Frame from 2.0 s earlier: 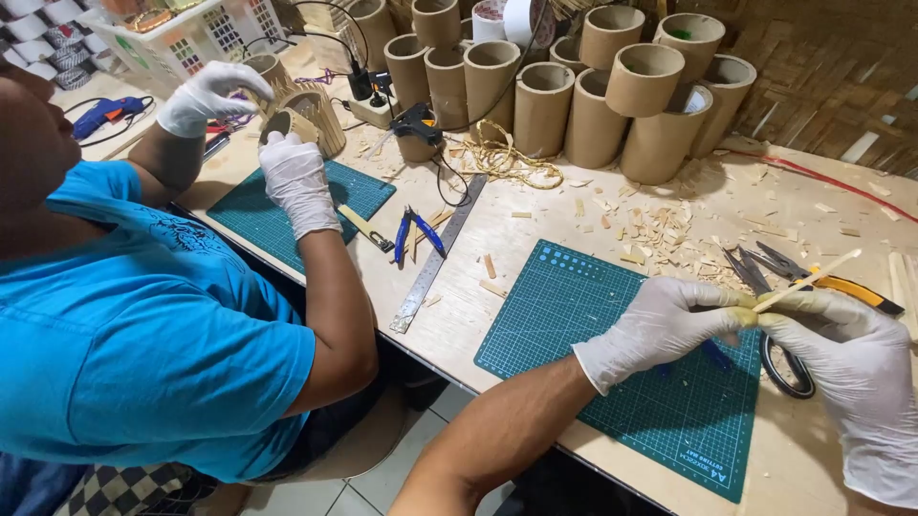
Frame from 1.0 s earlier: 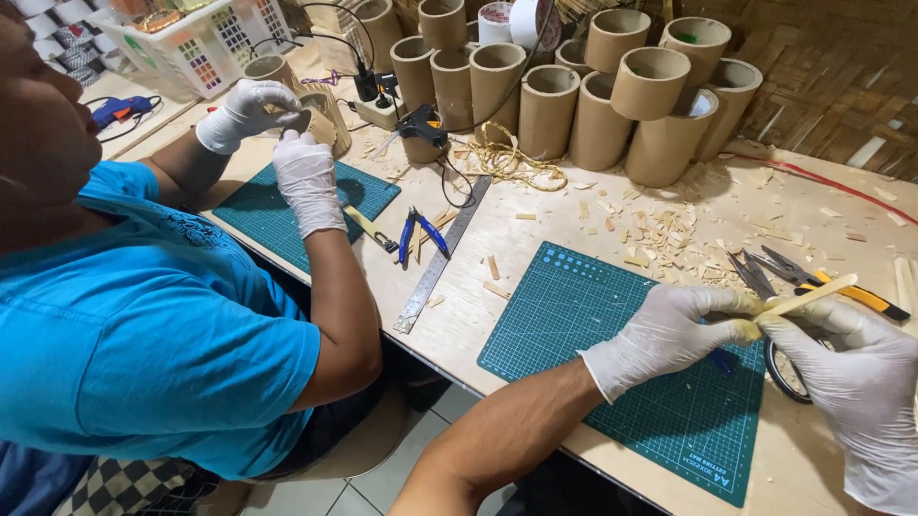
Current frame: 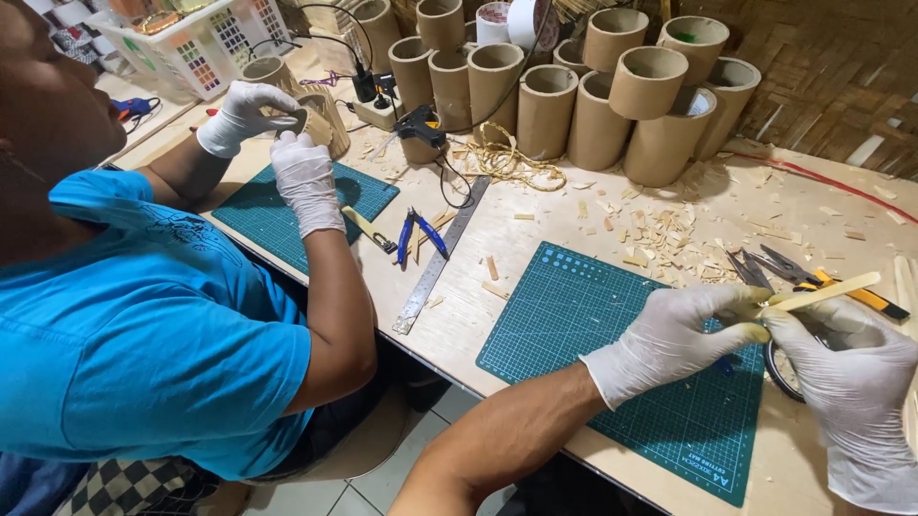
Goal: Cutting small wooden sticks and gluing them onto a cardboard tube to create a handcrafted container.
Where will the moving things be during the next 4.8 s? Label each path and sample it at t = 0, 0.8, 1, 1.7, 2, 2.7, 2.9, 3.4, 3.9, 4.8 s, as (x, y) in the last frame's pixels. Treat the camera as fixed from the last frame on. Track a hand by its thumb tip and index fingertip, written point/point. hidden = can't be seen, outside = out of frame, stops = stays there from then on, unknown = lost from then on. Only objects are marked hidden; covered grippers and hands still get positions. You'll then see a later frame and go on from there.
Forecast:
black and white scissors: (765, 294) (765, 294) (765, 294) (765, 294) (765, 294) (896, 326) (878, 319) outside outside outside
flat wooden craft stick: (823, 294) (745, 295) (713, 204) (694, 207) (704, 213) (721, 218) (724, 229) (736, 234) (783, 302) (733, 255)
left hand: (754, 340)/(768, 295) (723, 299)/(726, 292) (697, 256)/(695, 258) (682, 259)/(679, 254) (687, 263)/(685, 251) (708, 268)/(700, 257) (717, 272)/(707, 258) (728, 279)/(717, 267) (739, 334)/(737, 321) (725, 296)/(709, 290)
right hand: (774, 320)/(789, 297) (757, 318)/(763, 298) (742, 346)/(751, 332) (689, 345)/(717, 331) (656, 364)/(691, 321) (806, 361)/(828, 340) (788, 360)/(823, 336) (862, 326)/(860, 322) (816, 305)/(867, 287) (891, 387)/(858, 365)

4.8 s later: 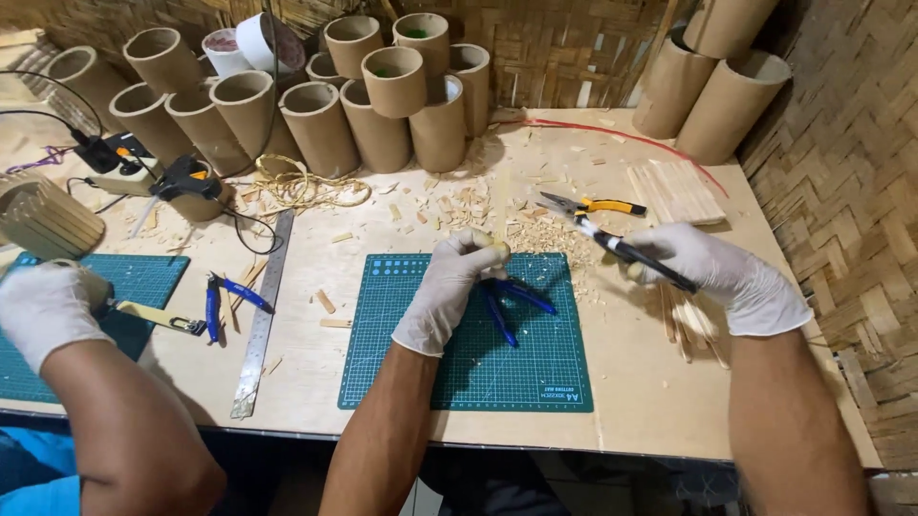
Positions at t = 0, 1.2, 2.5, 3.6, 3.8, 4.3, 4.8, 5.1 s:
black and white scissors: (610, 241) (581, 282) (569, 286) (578, 239) (577, 224) (574, 228) (576, 225) (578, 220)
flat wooden craft stick: (499, 215) (541, 232) (539, 244) (460, 211) stops
left hand: (504, 253)/(492, 253) (528, 285)/(526, 268) (526, 300)/(524, 285) (490, 259)/(485, 249) (440, 245)/(433, 238) (426, 293)/(428, 278) (348, 252)/(316, 229) (429, 279)/(428, 275)
right hand: (635, 273)/(617, 263) (601, 315)/(600, 301) (583, 321)/(588, 310) (582, 275)/(585, 272) (580, 266)/(588, 260) (580, 271)/(588, 265) (583, 267)/(592, 262) (582, 266)/(594, 260)

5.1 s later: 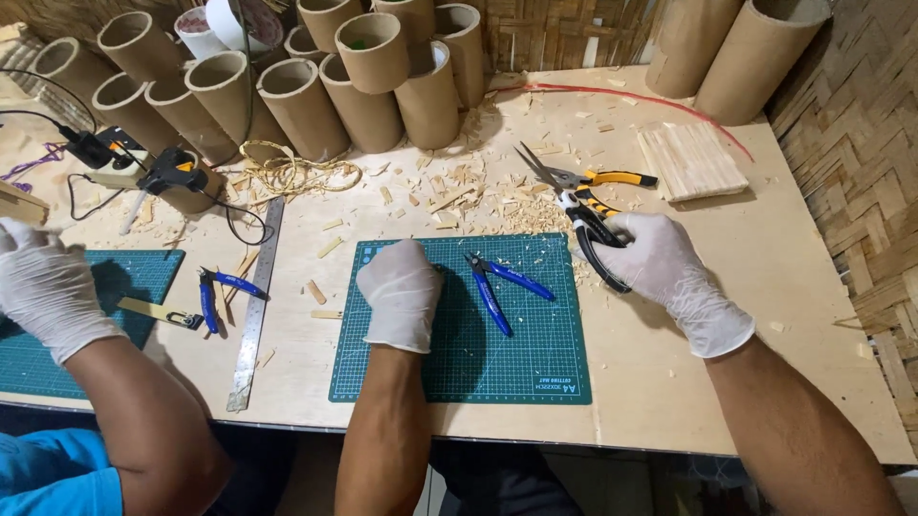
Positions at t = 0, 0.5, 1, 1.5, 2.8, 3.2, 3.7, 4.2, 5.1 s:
black and white scissors: (574, 208) (579, 201) (578, 194) (622, 189) (630, 193) (604, 218) (589, 223) (587, 221) (616, 210)
flat wooden craft stick: (452, 198) (452, 198) (487, 197) (527, 196) (592, 228) (581, 241) (576, 246) (575, 243) (578, 232)
left hand: (423, 270)/(423, 265) (431, 207)/(427, 190) (431, 196)/(433, 202) (521, 213)/(527, 213) (585, 257)/(580, 226) (570, 260)/(571, 248) (566, 266)/(565, 239) (567, 271)/(566, 245) (580, 265)/(577, 251)
right hand: (581, 255)/(595, 248) (585, 243)/(602, 233) (583, 241)/(600, 233) (577, 235)/(594, 208) (587, 245)/(615, 231) (571, 255)/(594, 244) (576, 263)/(587, 254) (576, 259)/(586, 255) (574, 243)/(597, 215)

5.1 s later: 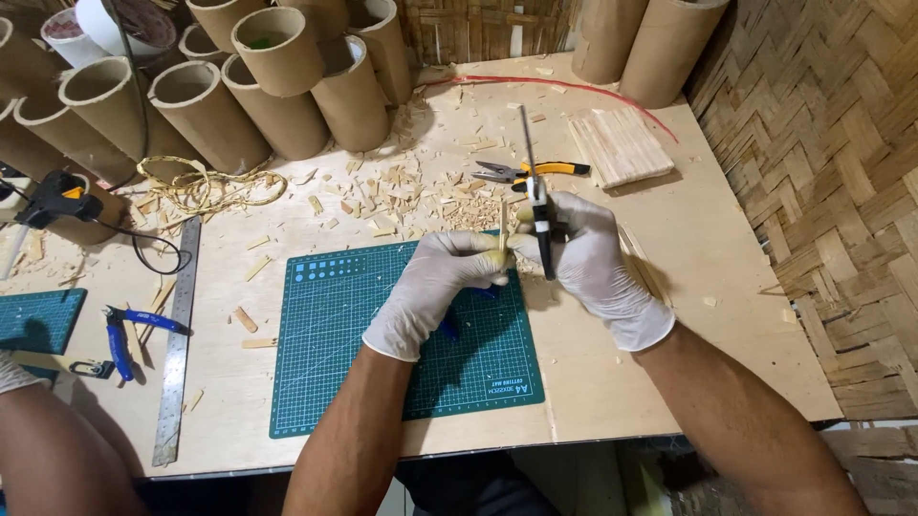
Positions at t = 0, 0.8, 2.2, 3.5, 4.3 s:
black and white scissors: (538, 204) (526, 235) (563, 189) (536, 208) (525, 257)
flat wooden craft stick: (503, 229) (487, 217) (508, 234) (456, 196) (463, 230)
left hand: (510, 262)/(507, 247) (496, 245)/(492, 242) (517, 257)/(516, 255) (468, 221)/(465, 217) (470, 257)/(470, 237)
right hand: (500, 242)/(520, 210) (488, 268)/(502, 236) (517, 252)/(530, 221) (527, 239)/(524, 251) (531, 297)/(539, 283)

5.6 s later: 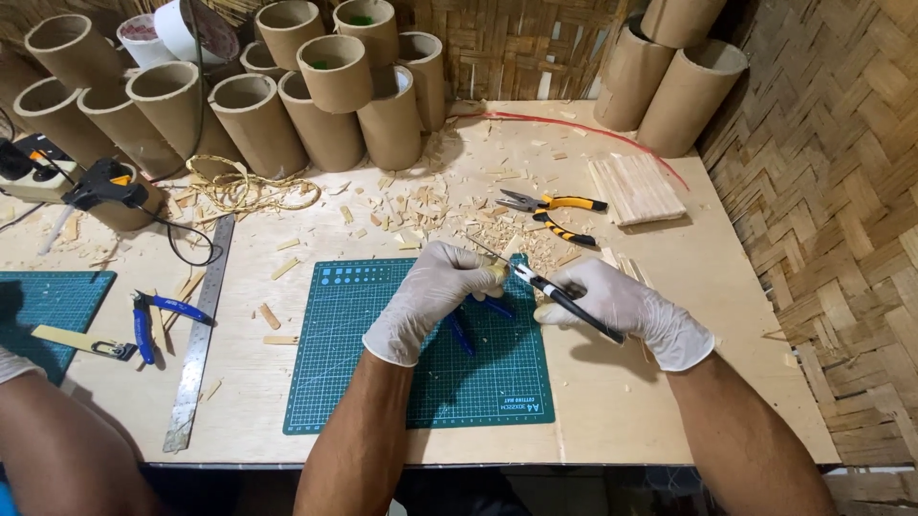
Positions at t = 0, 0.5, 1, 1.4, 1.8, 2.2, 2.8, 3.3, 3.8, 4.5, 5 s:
black and white scissors: (539, 284) (548, 262) (550, 229) (606, 195) (632, 212) (630, 215) (624, 222) (623, 221) (636, 207) (638, 196) (624, 172)
flat wooden craft stick: (505, 255) (485, 258) hidden hidden hidden hidden hidden hidden hidden hidden hidden
flat wooden craft stick: hidden hidden hidden hidden hidden hidden hidden hidden (647, 281) (618, 275) (579, 251)
left hand: (502, 286)/(506, 283) (498, 277)/(497, 269) (411, 245)/(400, 238) (399, 259)/(392, 251) (436, 247)/(430, 241) (407, 279)/(403, 274) (392, 287)/(386, 284) (385, 294)/(379, 292) (395, 259)/(387, 258) (344, 266)/(354, 267) (355, 261)/(351, 259)
right hand: (540, 322)/(561, 314) (547, 300)/(562, 304) (546, 288)/(560, 266) (584, 254)/(592, 228) (644, 252)/(648, 249) (642, 261)/(640, 254) (641, 273)/(642, 266) (639, 270)/(643, 267) (646, 256)/(644, 250) (628, 254)/(624, 234) (595, 230)/(598, 212)

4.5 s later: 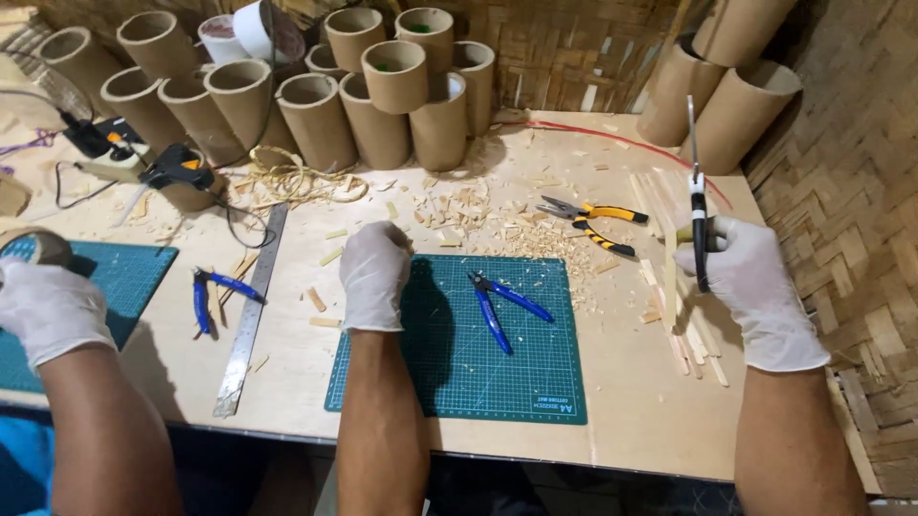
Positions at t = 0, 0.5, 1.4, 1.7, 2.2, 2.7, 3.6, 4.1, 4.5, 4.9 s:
black and white scissors: (697, 201) (687, 175) (670, 198) (662, 204) (679, 202) (681, 210) (618, 226) (616, 233) (611, 234) (598, 233)
short wooden stick piece: hidden hidden hidden hidden (563, 253) (581, 266) (572, 263) (577, 273) stops
flat wooden craft stick: (670, 280) (633, 251) (619, 250) (616, 252) (596, 257) (603, 254) (584, 244) (590, 253) (588, 256) (582, 256)
left hand: (399, 251)/(408, 252) (408, 248)/(403, 245) (404, 273)/(403, 262) (402, 284)/(398, 271) (564, 270)/(562, 249) (582, 285)/(581, 262) (573, 281)/(572, 269) (575, 291)/(574, 278) stops
right hand: (682, 259)/(679, 239) (651, 232)/(656, 214) (628, 240)/(651, 217) (627, 242)/(641, 222) (619, 247)/(636, 231) (621, 248)/(646, 224) (579, 266)/(594, 247) (587, 262)/(597, 250) (583, 264)/(594, 254) (581, 275)/(592, 257)

